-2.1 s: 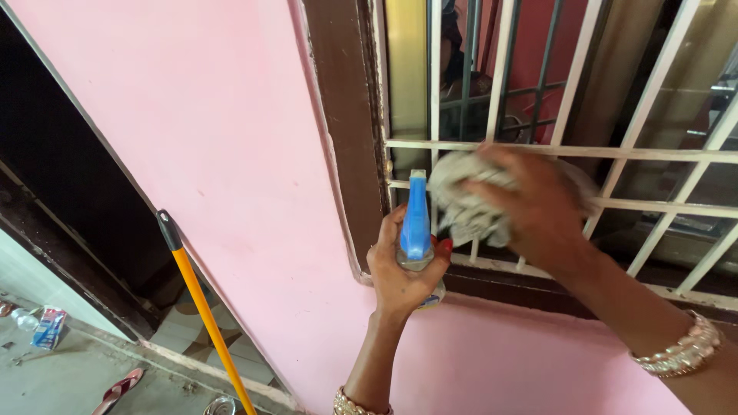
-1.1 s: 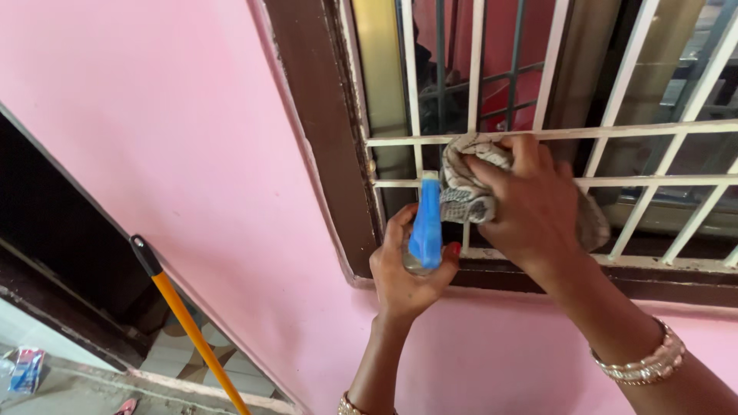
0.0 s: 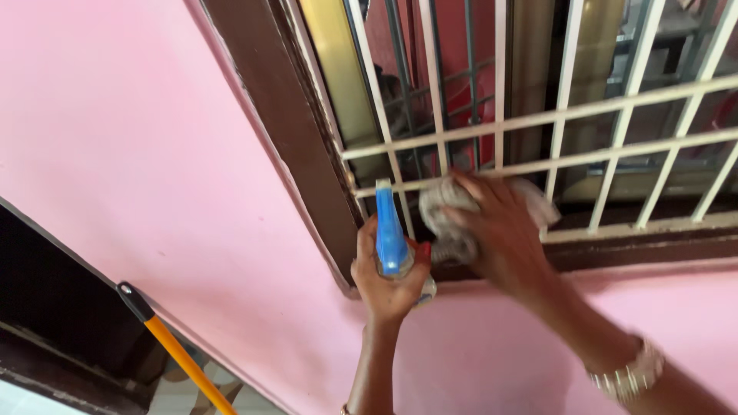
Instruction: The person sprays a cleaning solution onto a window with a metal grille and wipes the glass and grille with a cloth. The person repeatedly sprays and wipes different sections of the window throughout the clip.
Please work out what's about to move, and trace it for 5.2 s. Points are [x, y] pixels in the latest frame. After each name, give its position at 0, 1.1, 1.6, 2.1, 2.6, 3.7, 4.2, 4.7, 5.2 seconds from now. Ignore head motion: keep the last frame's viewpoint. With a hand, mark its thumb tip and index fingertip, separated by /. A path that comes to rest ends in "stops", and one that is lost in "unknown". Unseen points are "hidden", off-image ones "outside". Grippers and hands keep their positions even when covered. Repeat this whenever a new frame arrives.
spray bottle with blue nozzle: [394, 254] [400, 267] [414, 269] [423, 259] [442, 256] [436, 259] [448, 246] [495, 251] [490, 247]
checked cleaning cloth: [459, 217] [421, 217] [438, 246] [488, 176] [505, 227] [524, 210] [536, 234] [543, 161] [564, 119]
left hand: [425, 248]/[387, 215] [433, 260]/[396, 227] [444, 260]/[406, 225] [460, 249]/[421, 211] [473, 250]/[437, 212] [470, 250]/[431, 214] [479, 242]/[441, 201] [529, 242]/[492, 199] [521, 239]/[485, 197]
right hand: [451, 241]/[440, 208] [414, 239]/[415, 199] [429, 258]/[421, 237] [499, 198]/[492, 154] [514, 255]/[505, 202] [534, 223]/[536, 182] [532, 256]/[541, 213] [537, 165]/[552, 137] [549, 145]/[575, 84]

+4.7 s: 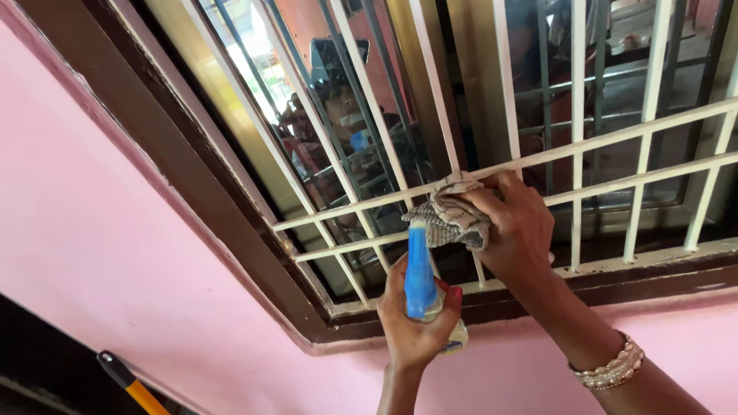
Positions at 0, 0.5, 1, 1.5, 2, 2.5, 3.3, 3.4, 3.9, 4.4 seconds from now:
spray bottle with blue nozzle: [423, 300] [423, 295] [416, 306] [409, 307] [409, 305] [441, 297] [444, 292] [448, 293] [445, 299] [444, 302]
checked cleaning cloth: [455, 212] [451, 180] [424, 186] [396, 140] [443, 142] [431, 174] [441, 175] [450, 174] [434, 192] [450, 218]
left hand: [454, 289]/[418, 249] [452, 285]/[416, 247] [441, 293]/[407, 258] [439, 297]/[400, 261] [437, 291]/[405, 260] [470, 288]/[435, 250] [473, 284]/[437, 248] [477, 286]/[439, 250] [475, 292]/[438, 254] [473, 292]/[433, 255]
right hand: [453, 216]/[458, 191] [449, 201]/[449, 152] [439, 211]/[422, 170] [401, 170]/[389, 122] [440, 173]/[433, 132] [426, 184]/[431, 163] [443, 192]/[436, 165] [454, 202]/[440, 169] [448, 207]/[438, 188] [454, 233]/[441, 197]

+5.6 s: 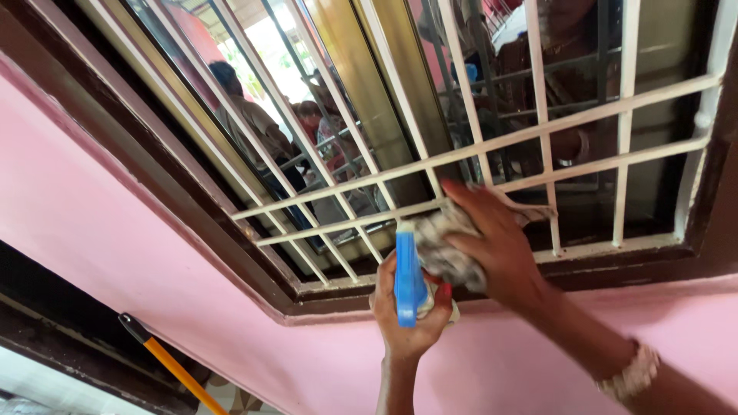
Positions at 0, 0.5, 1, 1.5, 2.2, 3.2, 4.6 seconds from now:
spray bottle with blue nozzle: [412, 296] [409, 299] [407, 295] [417, 293] [415, 284] [416, 273] [471, 290]
checked cleaning cloth: [454, 237] [437, 236] [452, 242] [454, 265] [444, 120] [486, 154] [509, 211]
left hand: [447, 288]/[408, 249] [446, 290]/[404, 250] [445, 284]/[407, 245] [450, 286]/[412, 246] [448, 277]/[411, 236] [454, 266]/[429, 238] [501, 287]/[469, 236]
right hand: [457, 253]/[450, 236] [439, 238]/[435, 217] [452, 254]/[443, 226] [459, 274]/[447, 247] [436, 130]/[439, 100] [471, 178]/[471, 126] [490, 227]/[481, 187]

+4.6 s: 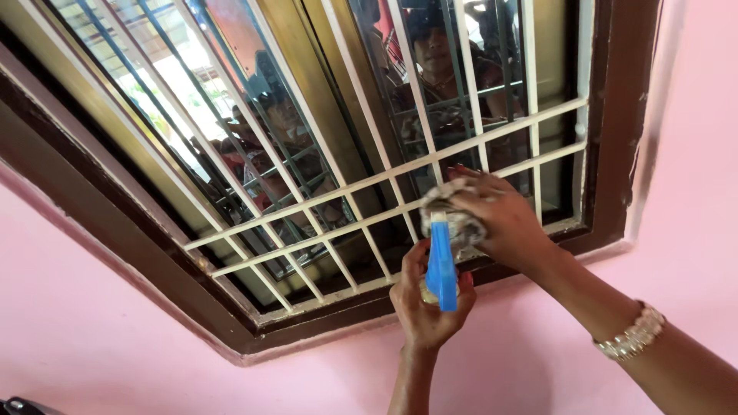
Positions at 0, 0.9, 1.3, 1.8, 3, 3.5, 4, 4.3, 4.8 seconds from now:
spray bottle with blue nozzle: [441, 284] [426, 297] [431, 297] [431, 295] [432, 290] [437, 294] [443, 295] [448, 288] [438, 295]
checked cleaning cloth: [458, 210] [477, 254] [437, 227] [449, 251] [489, 169] [519, 210] [486, 216] [492, 252] [527, 159]
left hand: [465, 275]/[430, 236] [456, 280]/[411, 251] [460, 281]/[414, 252] [460, 279]/[414, 252] [460, 274]/[415, 247] [465, 275]/[419, 250] [468, 275]/[422, 249] [472, 273]/[427, 244] [462, 274]/[416, 249]
right hand: [444, 226]/[432, 193] [478, 258]/[473, 233] [443, 228]/[441, 197] [454, 261]/[452, 226] [484, 154]/[506, 140] [507, 207]/[527, 184] [477, 201]/[495, 192] [495, 254]/[496, 230] [520, 129]/[542, 124]

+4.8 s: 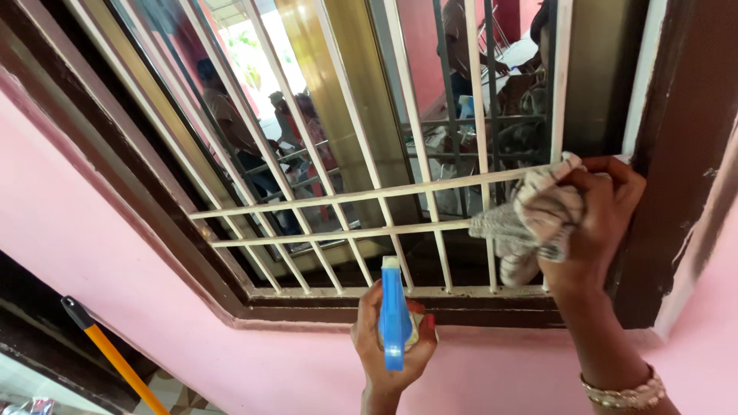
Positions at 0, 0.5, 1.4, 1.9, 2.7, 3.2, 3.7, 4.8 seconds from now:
spray bottle with blue nozzle: [395, 330] [383, 320] [427, 339] [423, 337] [430, 339] [421, 335] [422, 338] [396, 317]
checked cleaning cloth: [534, 217] [567, 268] [554, 299] [524, 293] [537, 255] [504, 163] [480, 189] [362, 153]
left hand: [430, 315]/[387, 278] [415, 310]/[378, 274] [464, 327]/[418, 287] [460, 326]/[413, 287] [463, 328]/[419, 289] [456, 323]/[409, 285] [451, 329]/[406, 291] [423, 310]/[377, 272]
right hand: [535, 182]/[563, 183] [564, 239]/[589, 239] [568, 273]/[567, 269] [512, 311]/[523, 263] [521, 273]/[532, 230] [489, 172]/[519, 120] [459, 218]/[480, 178] [394, 158]/[362, 131]

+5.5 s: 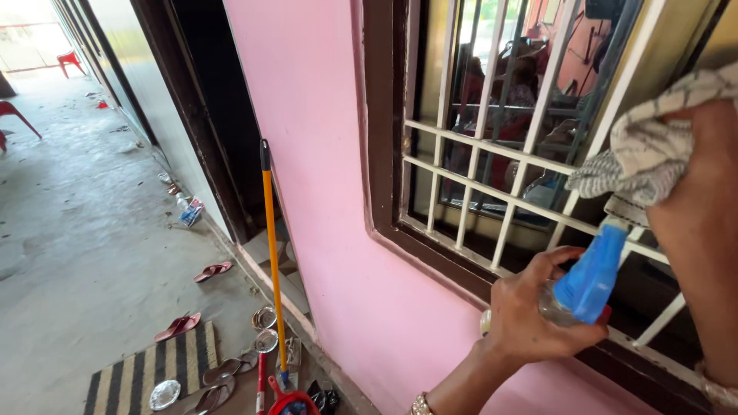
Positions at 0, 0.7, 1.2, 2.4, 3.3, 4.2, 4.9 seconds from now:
spray bottle with blue nozzle: [575, 296] [550, 287] [499, 271] [463, 263] [436, 232] [412, 226] [391, 230]
checked cleaning cloth: [648, 145] [616, 120] [571, 136] [476, 138] [438, 138] [459, 188] [438, 189]
left hand: [602, 314]/[572, 249] [595, 304]/[558, 247] [532, 281]/[502, 228] [493, 269]/[464, 227] [463, 238]/[435, 197] [439, 227]/[412, 193] [419, 234]/[393, 198]
right hand: [613, 145]/[658, 125] [600, 136]/[633, 101] [534, 156]/[573, 122] [490, 167]/[484, 129] [463, 155]/[437, 131] [490, 195]/[465, 199] [451, 206]/[433, 204]

